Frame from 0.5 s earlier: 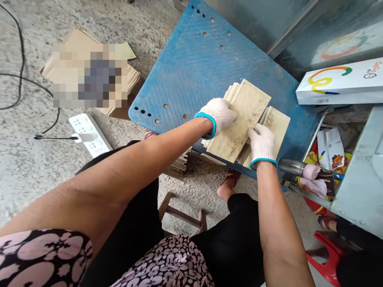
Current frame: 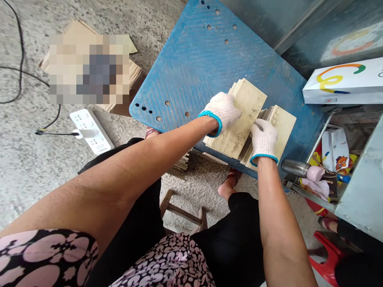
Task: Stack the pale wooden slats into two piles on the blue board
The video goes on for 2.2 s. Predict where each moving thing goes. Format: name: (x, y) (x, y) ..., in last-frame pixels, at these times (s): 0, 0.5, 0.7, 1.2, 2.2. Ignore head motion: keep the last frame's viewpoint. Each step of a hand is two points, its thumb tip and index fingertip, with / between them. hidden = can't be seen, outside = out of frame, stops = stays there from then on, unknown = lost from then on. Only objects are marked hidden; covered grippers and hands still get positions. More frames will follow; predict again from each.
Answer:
pale wooden slat: (214, 159) (214, 159) (214, 159) (214, 159) (235, 167)
left hand: (237, 115)/(232, 109) (231, 113)/(229, 110) (229, 105)/(228, 105) (214, 123)/(213, 121) (222, 174)/(225, 172)
right hand: (253, 126)/(250, 127) (254, 128)/(255, 126) (258, 132)/(256, 130) (225, 170)/(228, 165) (270, 162)/(268, 167)

